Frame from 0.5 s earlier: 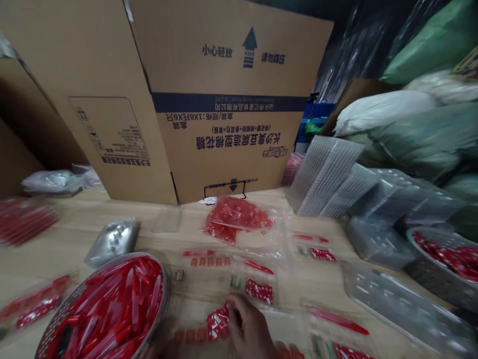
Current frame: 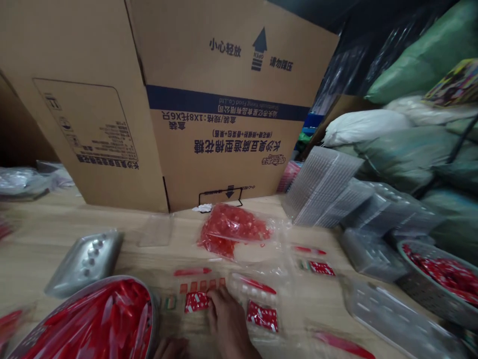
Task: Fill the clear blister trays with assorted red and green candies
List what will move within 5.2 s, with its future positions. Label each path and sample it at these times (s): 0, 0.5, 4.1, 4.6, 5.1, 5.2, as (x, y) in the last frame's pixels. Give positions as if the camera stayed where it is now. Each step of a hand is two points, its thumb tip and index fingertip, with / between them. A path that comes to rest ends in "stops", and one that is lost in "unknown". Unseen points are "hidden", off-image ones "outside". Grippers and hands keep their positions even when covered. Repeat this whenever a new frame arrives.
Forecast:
clear blister tray of orange-red square candies: (202, 285) (202, 285) (182, 284) (193, 282) (192, 281) (190, 272)
red and white sachet: (197, 301) (232, 300) (189, 292) (193, 292) (212, 271) (224, 263)
right hand: (215, 305)/(204, 299) (245, 304)/(236, 303) (186, 288)/(185, 290) (201, 289)/(202, 298) (226, 274)/(220, 280) (236, 271)/(231, 275)

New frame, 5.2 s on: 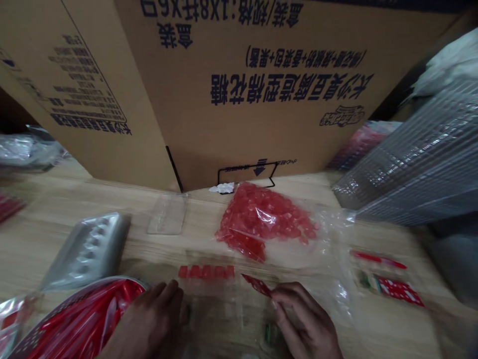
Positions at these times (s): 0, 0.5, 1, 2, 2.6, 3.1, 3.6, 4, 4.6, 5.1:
clear blister tray of orange-red square candies: (206, 272) (210, 275) (205, 260) stops
red and white sachet: (257, 285) (220, 317) (219, 335) hidden (218, 337) stops
left hand: (167, 309)/(181, 310) (175, 297)/(184, 309) (171, 272)/(178, 280) unknown
right hand: (276, 304)/(268, 308) (232, 317)/(234, 333) outside unknown

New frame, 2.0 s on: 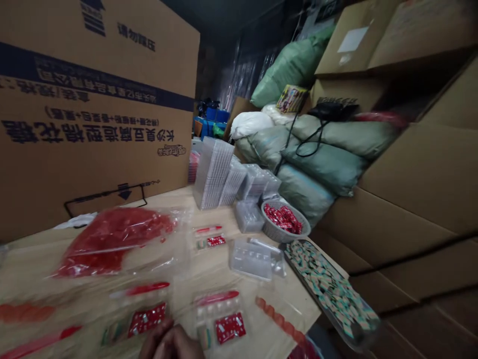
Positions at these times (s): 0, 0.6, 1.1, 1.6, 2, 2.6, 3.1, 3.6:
clear blister tray of orange-red square candies: hidden hidden outside outside outside outside (233, 356) (224, 293)
clear blister tray with red tube and sachets: (221, 317) (221, 317) (221, 317) (221, 317) (221, 317) (221, 317) (221, 317) (224, 305)

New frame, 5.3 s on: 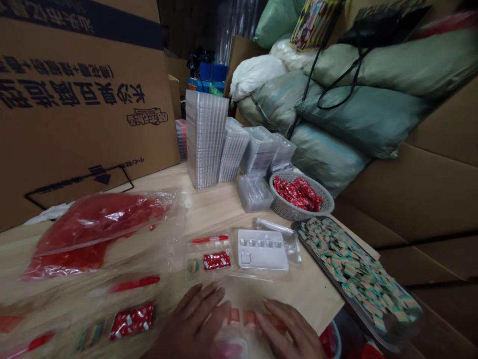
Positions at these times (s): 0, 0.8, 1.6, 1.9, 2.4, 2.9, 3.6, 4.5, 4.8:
clear blister tray of orange-red square candies: (243, 317) (203, 251) (215, 329) (237, 308) stops
clear blister tray of orange-red square candies: outside outside outside outside outside outside (149, 317) (143, 329) (149, 329)
clear blister tray with red tube and sachets: (210, 253) (203, 261) (214, 358) (234, 333) stops
clear blister tray with red tube and sachets: (122, 310) (122, 310) (135, 322) (139, 347) (139, 347) (139, 347) (142, 334) (134, 357) (138, 357)
left hand: (221, 337)/(228, 310) (178, 253)/(182, 240) outside/(124, 343) outside outside unknown
right hand: (273, 343)/(260, 325) (212, 285)/(209, 245) outside/(215, 333) outside outside outside (166, 312)/(155, 304) (138, 355)/(134, 304) (158, 305)/(148, 321)

